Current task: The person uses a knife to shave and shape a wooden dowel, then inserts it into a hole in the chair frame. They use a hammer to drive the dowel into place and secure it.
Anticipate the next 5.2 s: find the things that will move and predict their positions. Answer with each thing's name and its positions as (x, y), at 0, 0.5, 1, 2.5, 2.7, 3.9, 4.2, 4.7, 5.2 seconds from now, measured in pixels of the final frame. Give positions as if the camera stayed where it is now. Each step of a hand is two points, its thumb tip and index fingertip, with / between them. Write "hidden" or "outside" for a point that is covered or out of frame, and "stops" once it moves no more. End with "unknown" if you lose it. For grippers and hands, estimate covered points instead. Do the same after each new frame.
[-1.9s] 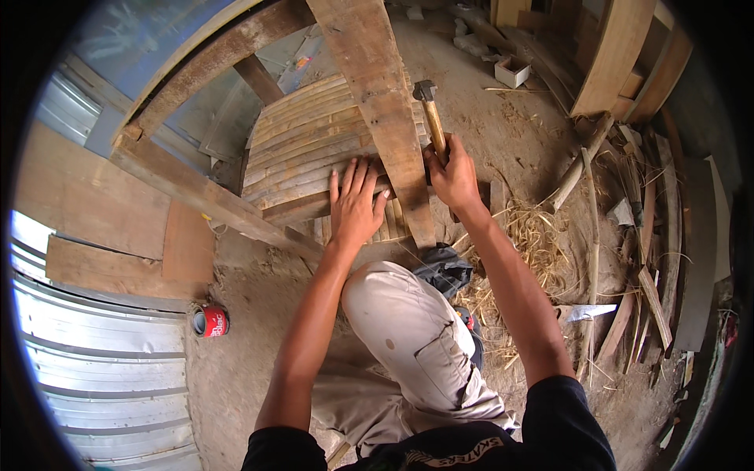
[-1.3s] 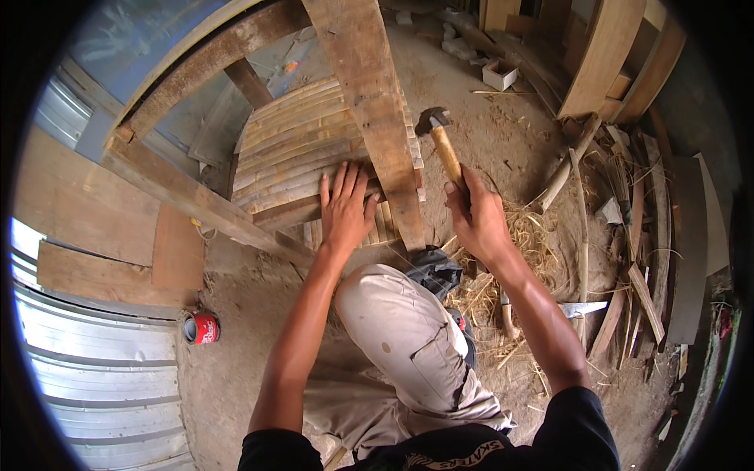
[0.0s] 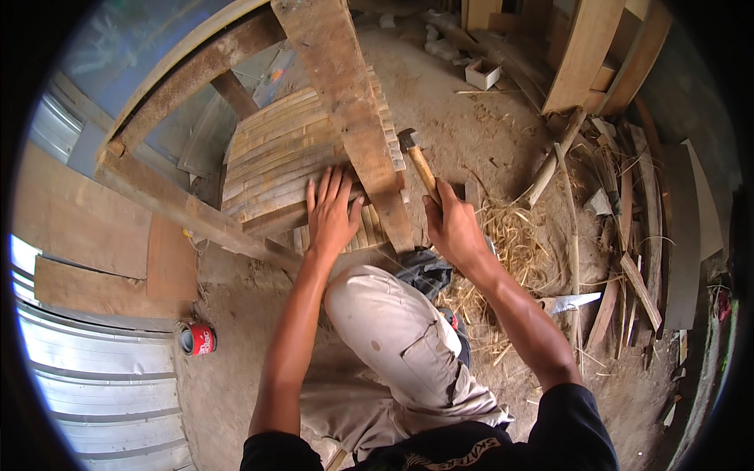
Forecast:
claw hammer with wooden handle: (423, 171) (445, 187) (422, 176) (417, 172) (414, 152) (421, 165) (418, 172) (418, 182) (426, 149)
left hand: (358, 198)/(347, 173) (340, 185)/(338, 173) (341, 187)/(340, 177) (350, 196)/(341, 177) (359, 206)/(339, 176) (356, 207)/(338, 175) (346, 193)/(338, 174) (343, 183)/(342, 176) (344, 184)/(341, 177)
right hand: (428, 204)/(436, 185) (445, 217)/(451, 204) (430, 210)/(434, 192) (428, 202)/(432, 188) (430, 173)/(435, 166) (433, 187)/(437, 179) (431, 204)/(436, 195) (423, 212)/(425, 197) (446, 172)/(444, 154)

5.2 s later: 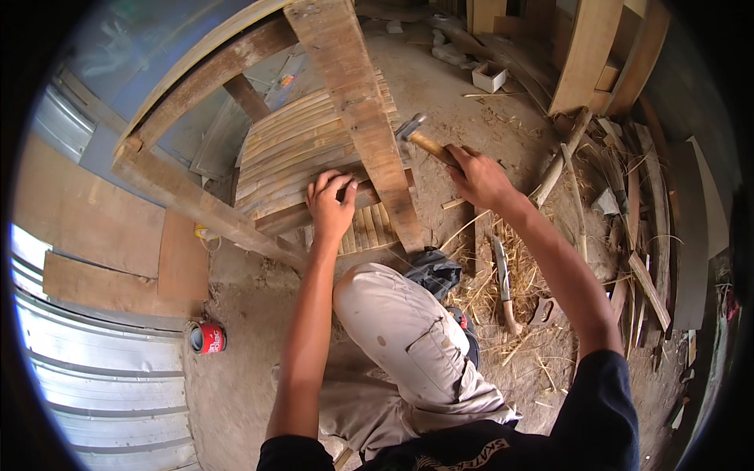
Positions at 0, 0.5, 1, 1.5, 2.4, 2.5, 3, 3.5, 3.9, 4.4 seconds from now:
claw hammer with wooden handle: (434, 148) (429, 149) (426, 156) (425, 161) (416, 143) (416, 143) (417, 146) (427, 150) (416, 152) (421, 153)
right hand: (453, 171)/(451, 153) (449, 161)/(445, 145) (437, 164)/(443, 161) (426, 169)/(431, 169) (408, 161)/(424, 164) (408, 161)/(423, 165) (412, 161)/(424, 166) (416, 164)/(421, 166) (413, 176)/(414, 169) (428, 174)/(430, 168)

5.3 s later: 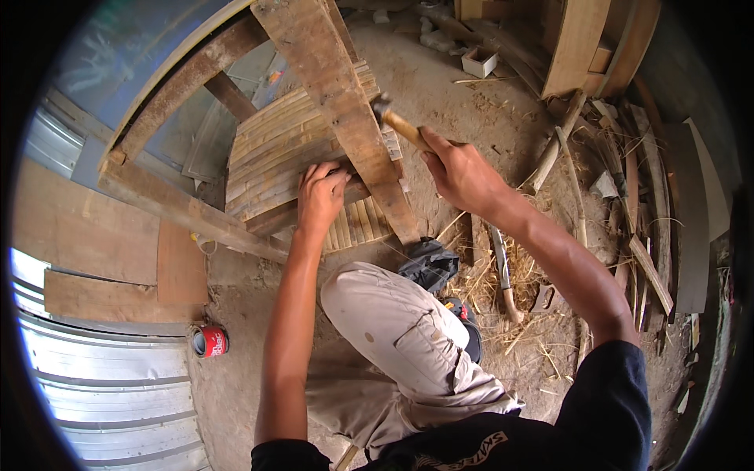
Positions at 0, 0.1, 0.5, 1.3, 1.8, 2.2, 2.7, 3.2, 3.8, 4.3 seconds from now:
claw hammer with wooden handle: (409, 133) (413, 146) (417, 139) (427, 147) (428, 157) (425, 137) (424, 164) (443, 157) (463, 267) (455, 300)
left hand: (345, 178)/(345, 172) (346, 178)/(346, 172) (345, 177)/(345, 170) (346, 176)/(345, 170) (346, 178)/(344, 171) (345, 182)/(343, 170) (346, 179)/(343, 167) (335, 188)/(330, 165) (236, 229)/(246, 224) (161, 185)/(180, 187)
right hand: (431, 155)/(428, 136) (434, 164)/(426, 140) (433, 162)/(427, 142) (430, 162)/(428, 139) (432, 176)/(430, 151) (432, 174)/(430, 152) (431, 174)/(428, 158) (446, 159)/(445, 143) (462, 268)/(467, 258) (331, 101)/(373, 65)

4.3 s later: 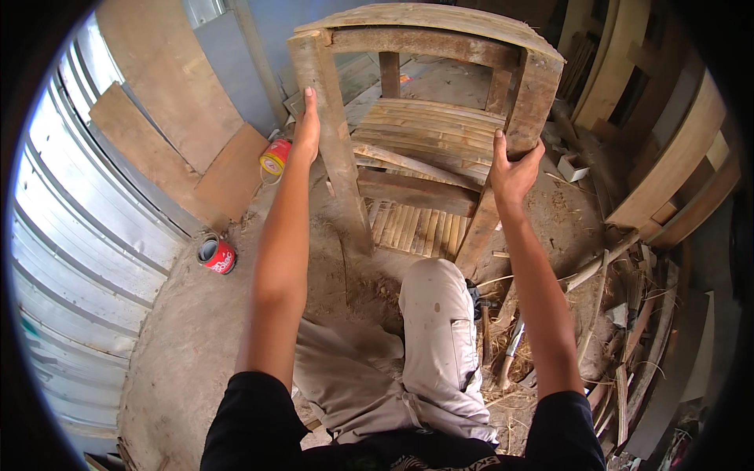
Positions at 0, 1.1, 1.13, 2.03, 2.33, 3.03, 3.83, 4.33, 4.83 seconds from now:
long loose bamboo slat: (412, 165) (418, 184) (419, 185) (417, 183) (413, 187) (412, 189) (434, 180) (453, 178) (438, 178)
left hand: (313, 91)/(315, 107) (371, 209)/(364, 195) (372, 213)/(366, 198) (375, 207)/(350, 187) (378, 214)/(363, 191) (352, 211)/(350, 196) (354, 217)/(347, 195) (446, 188)/(430, 175) (458, 229)/(450, 198)
right hand: (500, 135)/(535, 131) (437, 207)/(453, 176) (435, 209)/(453, 177) (425, 218)/(432, 176) (431, 218)/(431, 178) (429, 217)/(426, 177) (406, 227)/(404, 188) (423, 229)/(417, 201) (503, 327)/(501, 328)

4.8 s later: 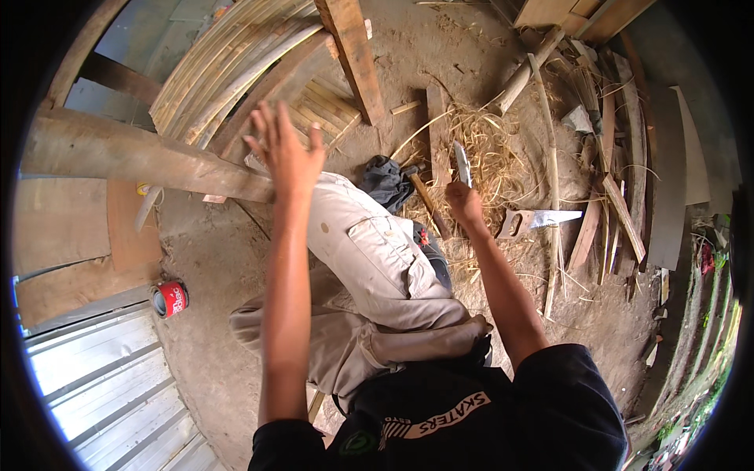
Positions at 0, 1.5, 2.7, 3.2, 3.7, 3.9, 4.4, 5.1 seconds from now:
left hand: (314, 125)/(281, 101) (383, 207)/(379, 185) (377, 206)/(362, 190) (377, 205)/(364, 191) (377, 198)/(366, 195) (386, 183)/(384, 184) (381, 172)/(384, 173) (238, 48)/(238, 49)
right hand: (447, 188)/(446, 188) (401, 178)/(401, 165) (383, 189)/(382, 184) (390, 185)/(389, 179) (384, 189)/(383, 183) (392, 185)/(389, 190) (427, 191)/(438, 184) (423, 200)/(440, 200)

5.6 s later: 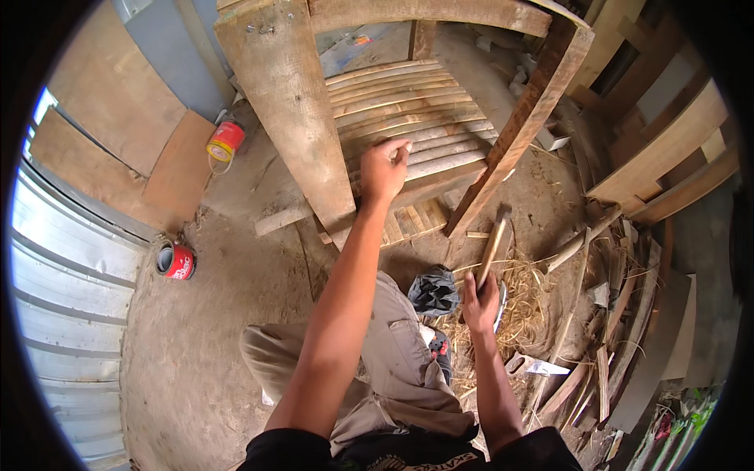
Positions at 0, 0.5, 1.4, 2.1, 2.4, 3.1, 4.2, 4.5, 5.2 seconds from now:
claw hammer with wooden handle: (490, 252) (447, 149) (447, 152) (466, 180) (472, 223) (471, 226) (459, 169) stops
long loose bamboo slat: (410, 173) (420, 170) stops
left hand: (410, 145)/(407, 141) (428, 161)/(423, 156) (421, 162)/(418, 157) (423, 161)/(418, 157) (423, 161)/(417, 157) (421, 162)/(416, 157) (420, 165)/(417, 162) stops
right hand: (468, 273)/(472, 283) (447, 181)/(456, 157) (448, 185)/(452, 164) (458, 223)/(449, 203) (459, 266)/(453, 247) (457, 258)/(455, 258) (458, 206)/(467, 208) stops

